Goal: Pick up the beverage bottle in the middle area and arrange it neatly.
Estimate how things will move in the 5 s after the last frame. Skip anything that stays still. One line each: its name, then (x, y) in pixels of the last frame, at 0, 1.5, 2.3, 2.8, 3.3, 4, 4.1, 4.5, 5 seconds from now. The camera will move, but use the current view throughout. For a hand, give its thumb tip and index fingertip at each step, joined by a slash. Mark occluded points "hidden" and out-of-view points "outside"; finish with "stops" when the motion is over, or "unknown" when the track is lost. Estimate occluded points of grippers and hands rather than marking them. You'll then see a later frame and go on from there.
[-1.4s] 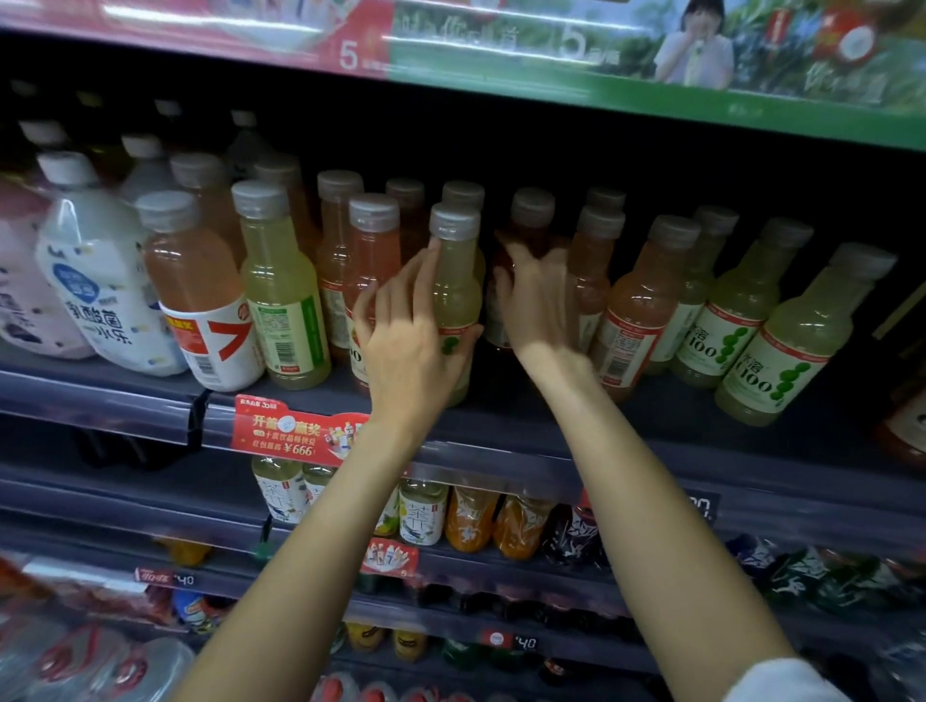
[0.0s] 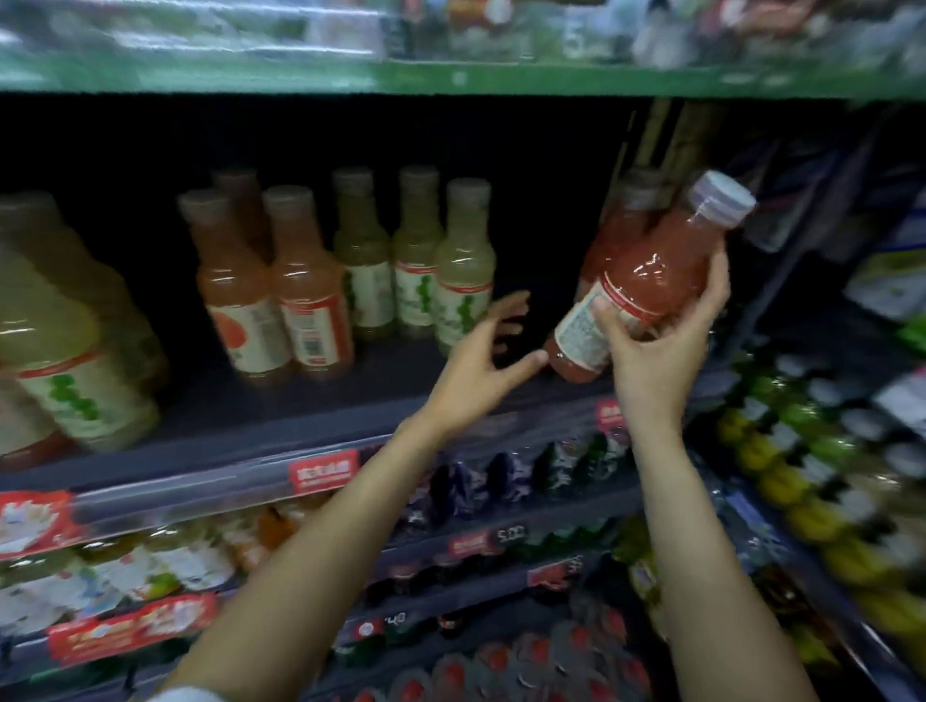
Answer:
green C100 juice bottle: outside outside outside outside outside (352, 296) (374, 283) (409, 267) (401, 257)
green C100 juice bottle: (65, 362) (65, 362) (65, 362) (44, 341) (48, 340) (453, 308) (466, 307) (467, 305) (447, 288)
left hand: (545, 350)/(524, 292) (510, 347)/(514, 314) outside outside outside (382, 299)/(289, 213) (407, 285)/(322, 216) (418, 288)/(392, 237) (377, 323)/(371, 253)
right hand: (598, 298)/(704, 253) (523, 346)/(523, 314) outside/(60, 263) outside/(43, 258) outside/(86, 262) (421, 296)/(505, 244) (433, 297)/(509, 247) (441, 351)/(513, 266) (437, 343)/(487, 281)

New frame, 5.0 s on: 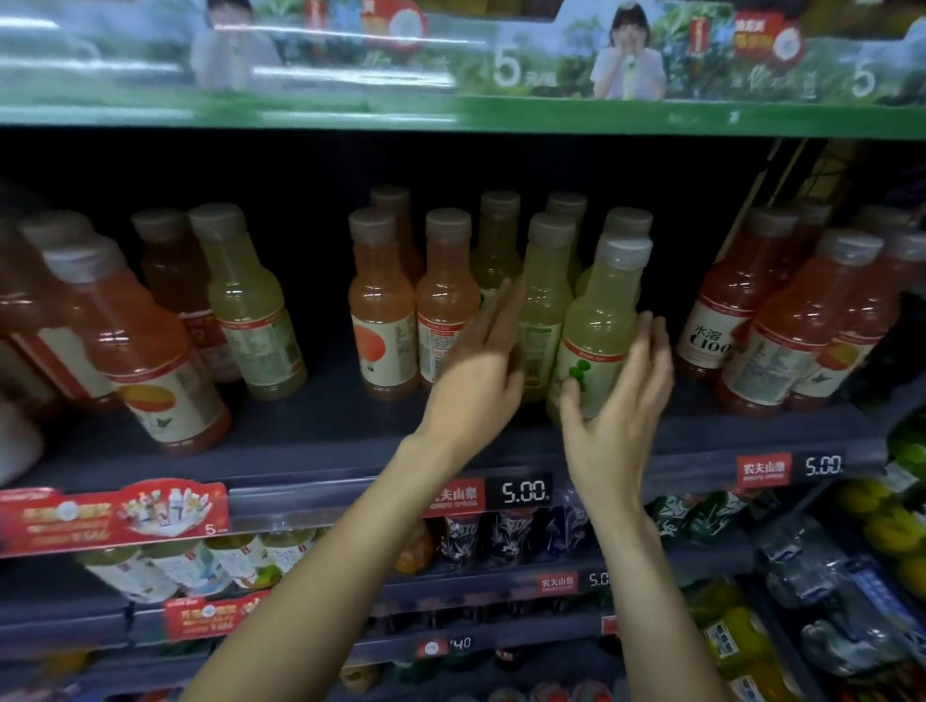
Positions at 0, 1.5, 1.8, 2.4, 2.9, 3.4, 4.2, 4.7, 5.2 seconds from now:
green C100 juice bottle: (250, 304) (443, 327) (534, 336) (551, 332) stops
red juice bottle: (140, 355) (140, 355) (140, 355) (140, 355) (140, 355) (140, 355) (239, 358) (441, 375) (528, 375)
orange C100 juice bottle: (58, 232) (58, 232) (58, 232) (58, 232) (58, 232) (58, 232) (130, 317) (307, 342) (318, 294)
left hand: (515, 352)/(519, 280) (401, 403)/(390, 333) (525, 406)/(495, 317) (563, 390)/(516, 317) (401, 372)/(408, 344) (141, 399)/(96, 340) (173, 354)/(98, 287) (347, 377)/(291, 291) (347, 330)/(285, 270)
right hand: (575, 378)/(643, 319) (407, 339)/(517, 281) (494, 351)/(592, 279) (559, 362)/(614, 320) (508, 368)/(503, 344) (154, 407)/(165, 322) (208, 410)/(248, 328) (375, 423)/(486, 340) (467, 422)/(573, 346)

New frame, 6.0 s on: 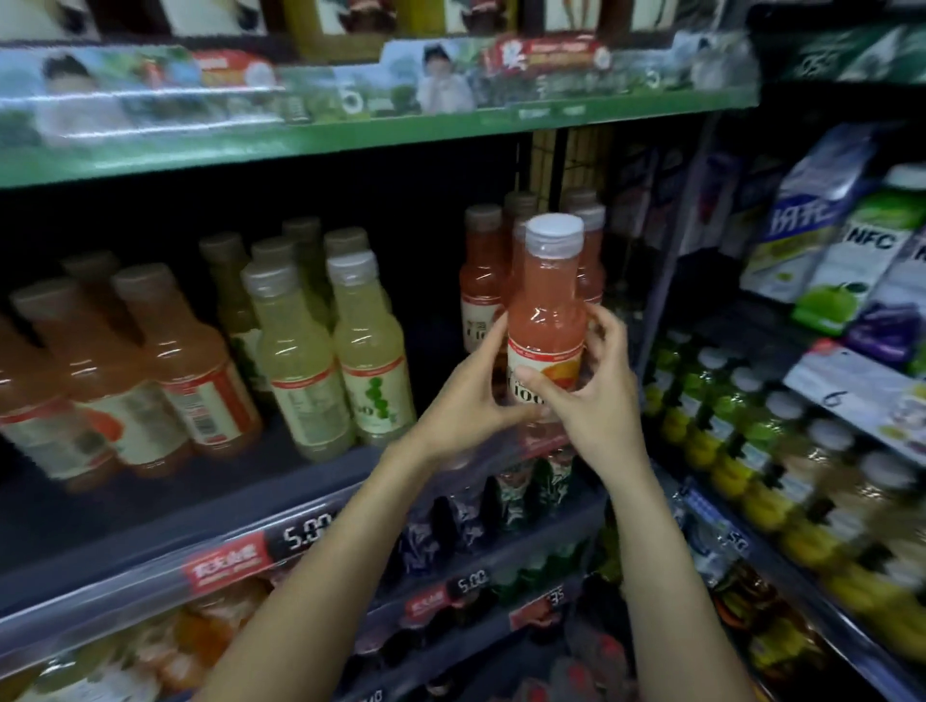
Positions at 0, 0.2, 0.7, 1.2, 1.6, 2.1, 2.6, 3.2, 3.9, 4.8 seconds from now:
red juice bottle: (547, 321) (598, 308) (552, 306) (554, 319) (554, 319) hidden hidden hidden hidden hidden
left hand: (555, 409)/(529, 312) (536, 353)/(530, 289) (531, 337)/(484, 275) (493, 355)/(490, 321) (130, 521)/(152, 487) outside outside outside outside outside
right hand: (513, 370)/(577, 301) (561, 340)/(625, 291) (528, 333)/(586, 293) (550, 358)/(555, 328) (260, 466)/(255, 428) (88, 435)/(166, 357) outside outside outside/(6, 396) outside

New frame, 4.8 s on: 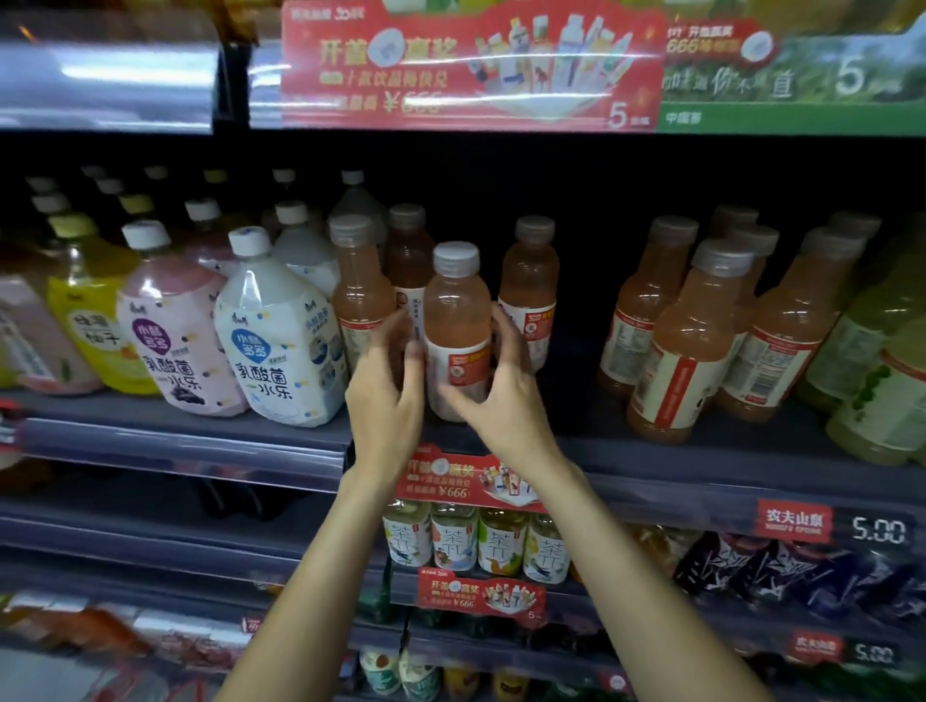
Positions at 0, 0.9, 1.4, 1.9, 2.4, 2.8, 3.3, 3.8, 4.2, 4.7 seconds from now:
orange C100 juice bottle: (692, 343) (692, 343) (692, 343) (699, 340) (758, 352) stops
orange C100 juice bottle: (363, 304) (390, 314) (550, 333) (624, 336) (680, 339) stops
peach drink bottle with red V label: (457, 333) (453, 309) (485, 293) (485, 293) (485, 293) (485, 293) (439, 298) (433, 296) (436, 303) (444, 308)
peach drink bottle with red V label: (409, 268) (409, 268) (409, 268) (409, 268) (409, 268) (409, 268) (409, 268) (371, 234) stops
peach drink bottle with red V label: (528, 294) (528, 294) (528, 294) (528, 294) (528, 294) (528, 294) (528, 296) (503, 281) (504, 277) (507, 273)
left hand: (410, 338)/(399, 307) (422, 328)/(355, 253) (566, 365)/(507, 254) (655, 362)/(605, 262) (708, 367)/(660, 290) (634, 349)/(610, 300) (462, 309)/(393, 275) (399, 262)/(381, 255) (426, 283)/(417, 280) (430, 311)/(434, 310)
right hand: (438, 382)/(489, 305) (460, 350)/(472, 289) (540, 389)/(574, 320) (650, 364)/(744, 304) (711, 395)/(824, 326) (730, 388)/(761, 347) (502, 336)/(547, 272) (439, 329)/(479, 260) (432, 328)/(469, 275) (425, 329)/(466, 290)

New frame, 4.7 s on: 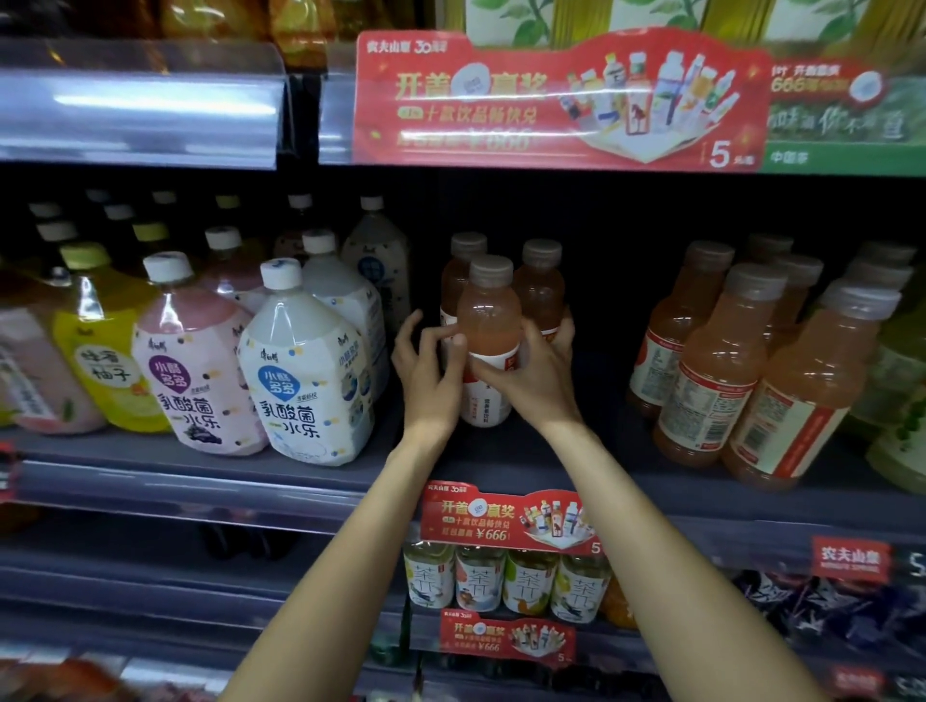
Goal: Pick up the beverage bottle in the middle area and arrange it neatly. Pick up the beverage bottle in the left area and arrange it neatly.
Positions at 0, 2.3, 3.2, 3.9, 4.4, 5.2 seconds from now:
peach drink bottle with red V label: (489, 342) (526, 382) (567, 386) (527, 382) (486, 355) (441, 301)
peach drink bottle with red V label: (460, 282) (469, 357) (464, 371) (428, 386) stops
peach drink bottle with red V label: (540, 301) (514, 319) (514, 319) (514, 319) (514, 319) (495, 336)
left hand: (462, 340)/(463, 338) (465, 364)/(406, 312) (479, 378)/(433, 323) (453, 418)/(409, 363) (458, 439)/(401, 360) (458, 431)/(407, 354)
right hand: (459, 361)/(496, 318) (547, 358)/(557, 326) (527, 406)/(592, 312) (507, 379)/(565, 334) (482, 322)/(511, 306) (446, 296)/(459, 271)

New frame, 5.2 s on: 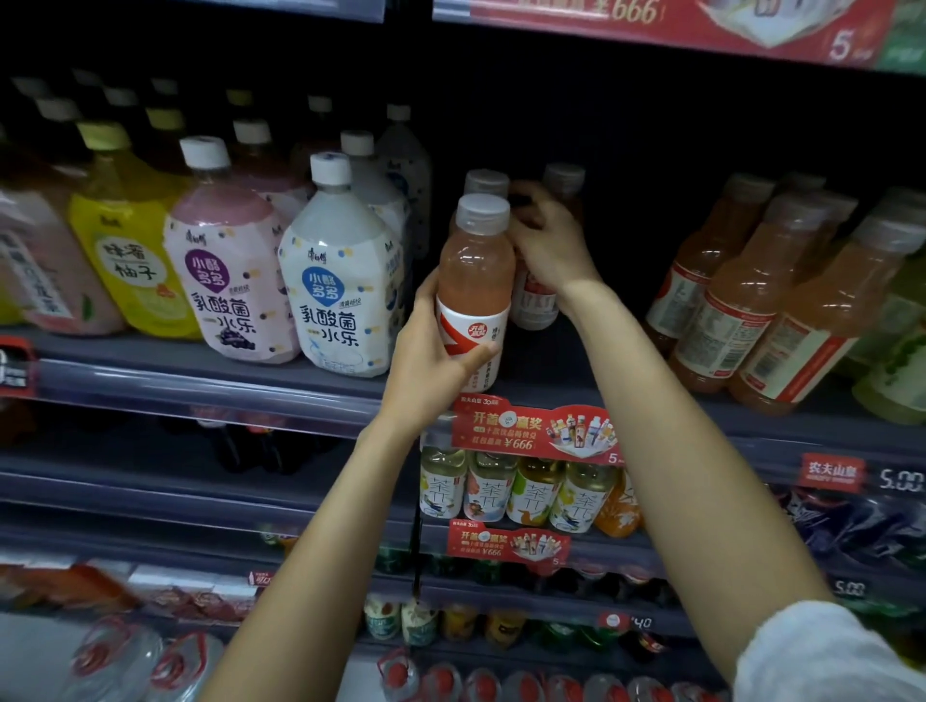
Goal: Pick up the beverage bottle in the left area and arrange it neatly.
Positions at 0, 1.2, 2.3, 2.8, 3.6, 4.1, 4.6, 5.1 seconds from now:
orange C100 juice bottle: (744, 297) (744, 297) (744, 297) (744, 297) (741, 291) (737, 302) (697, 304) (655, 305)
peach drink bottle with red V label: (547, 249) (555, 255) (566, 307) stops
left hand: (496, 346)/(447, 268) (483, 383)/(433, 311) (481, 383)/(438, 321) (485, 402)/(437, 358) (760, 356)/(695, 289) (773, 347)/(683, 276) (696, 390)/(643, 308) (665, 385)/(608, 335)
right hand: (491, 210)/(500, 188) (526, 264)/(574, 224) (557, 319)/(575, 268) (631, 344)/(645, 296) (781, 362)/(857, 319) (825, 366)/(855, 332) (690, 348)/(701, 281) (639, 354)/(648, 299)

